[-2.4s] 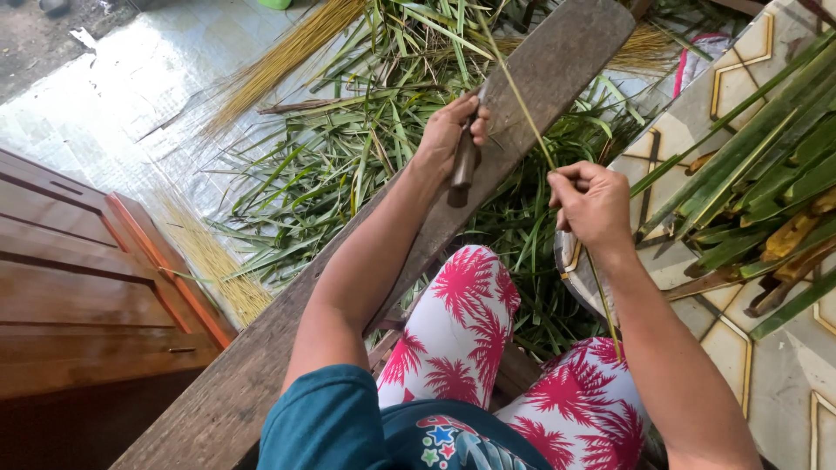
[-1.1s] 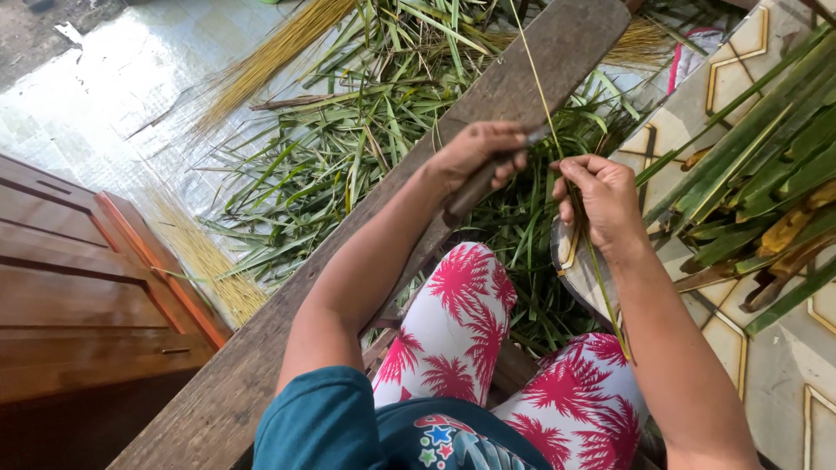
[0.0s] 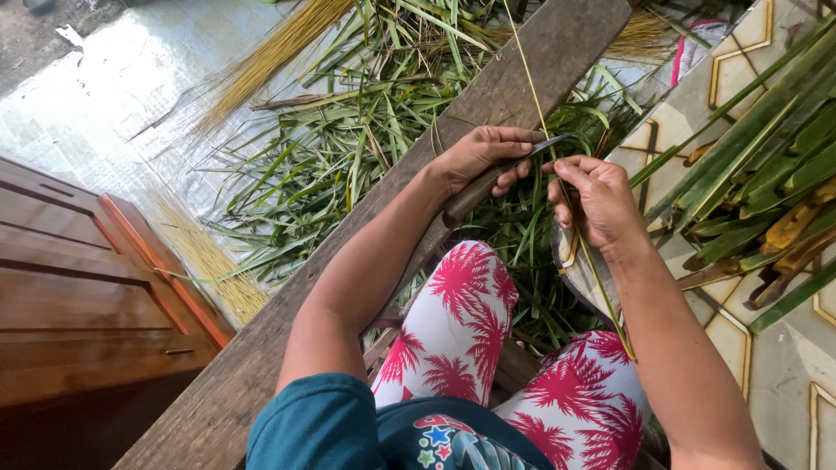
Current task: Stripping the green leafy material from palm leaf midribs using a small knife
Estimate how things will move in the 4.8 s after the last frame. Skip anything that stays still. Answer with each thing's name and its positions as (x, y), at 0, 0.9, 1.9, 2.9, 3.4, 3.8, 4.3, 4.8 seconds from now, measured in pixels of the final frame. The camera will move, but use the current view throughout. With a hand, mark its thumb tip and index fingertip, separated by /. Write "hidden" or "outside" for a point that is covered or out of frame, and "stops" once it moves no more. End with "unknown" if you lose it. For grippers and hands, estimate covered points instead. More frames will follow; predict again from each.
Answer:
small wooden-handled knife: (498, 174) (499, 171) (499, 170) (499, 168) (499, 168) (502, 169) (510, 166) (513, 163)
thin yellow-green palm midrib: (558, 170) (555, 171) (556, 167) (549, 156) (550, 163) (552, 164) (550, 146) (556, 138)

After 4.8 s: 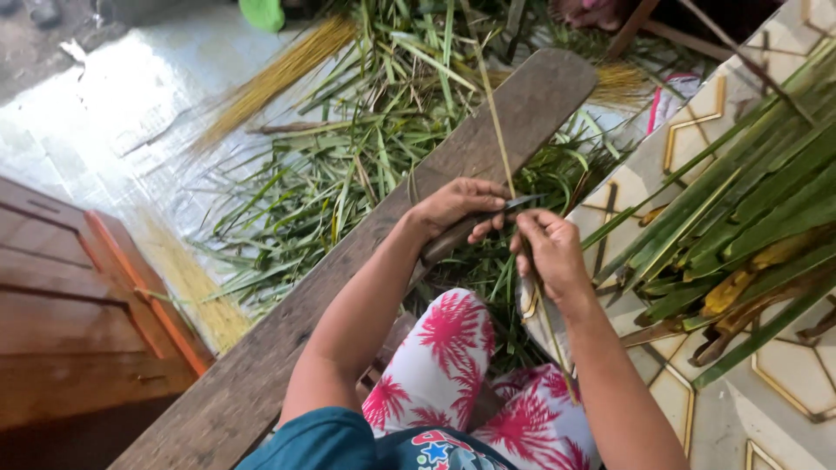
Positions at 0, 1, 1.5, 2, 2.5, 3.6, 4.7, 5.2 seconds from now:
small wooden-handled knife: (475, 222) (471, 220) (460, 205) (472, 218) (461, 200) (478, 227) (464, 212) (445, 197)
thin yellow-green palm midrib: (515, 202) (508, 196) (500, 201) (522, 186) (492, 178) (510, 184) (497, 186) (484, 188)
left hand: (503, 205)/(514, 197) (497, 202)/(503, 199) (480, 173)/(486, 166) (494, 192)/(505, 183) (476, 167)/(483, 157) (503, 209)/(513, 203) (486, 187)/(495, 177) (457, 159)/(463, 152)
right hand: (523, 215)/(514, 220) (516, 213)/(506, 220) (510, 221)/(503, 226) (528, 214)/(523, 215) (512, 222)/(507, 224) (517, 218)/(514, 221) (512, 223)/(505, 228) (508, 228)/(503, 234)

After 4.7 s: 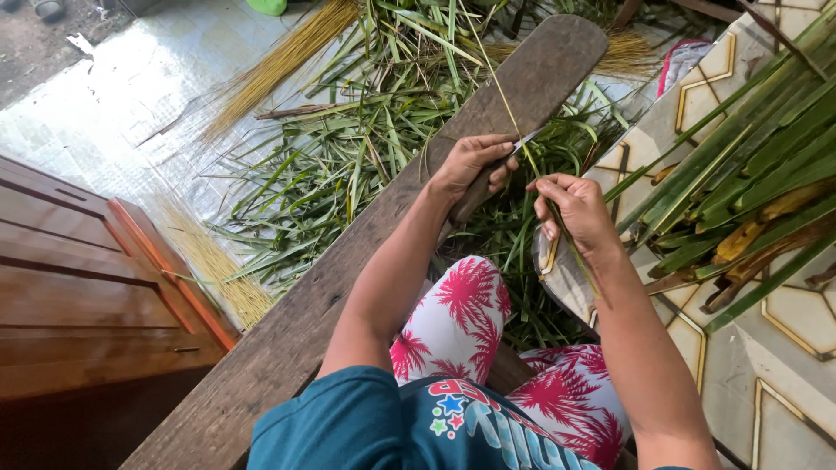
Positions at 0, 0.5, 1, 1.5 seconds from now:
small wooden-handled knife: (489, 174) (468, 160) (504, 190) (500, 180)
thin yellow-green palm midrib: (522, 144) (510, 145) (536, 132) (532, 131)
left hand: (510, 146)/(519, 137) (480, 121)/(485, 114) (531, 171)/(544, 161) (523, 157)/(533, 148)
right hand: (538, 180)/(531, 185) (534, 185)/(529, 191) (551, 178)/(551, 173) (543, 180)/(545, 172)

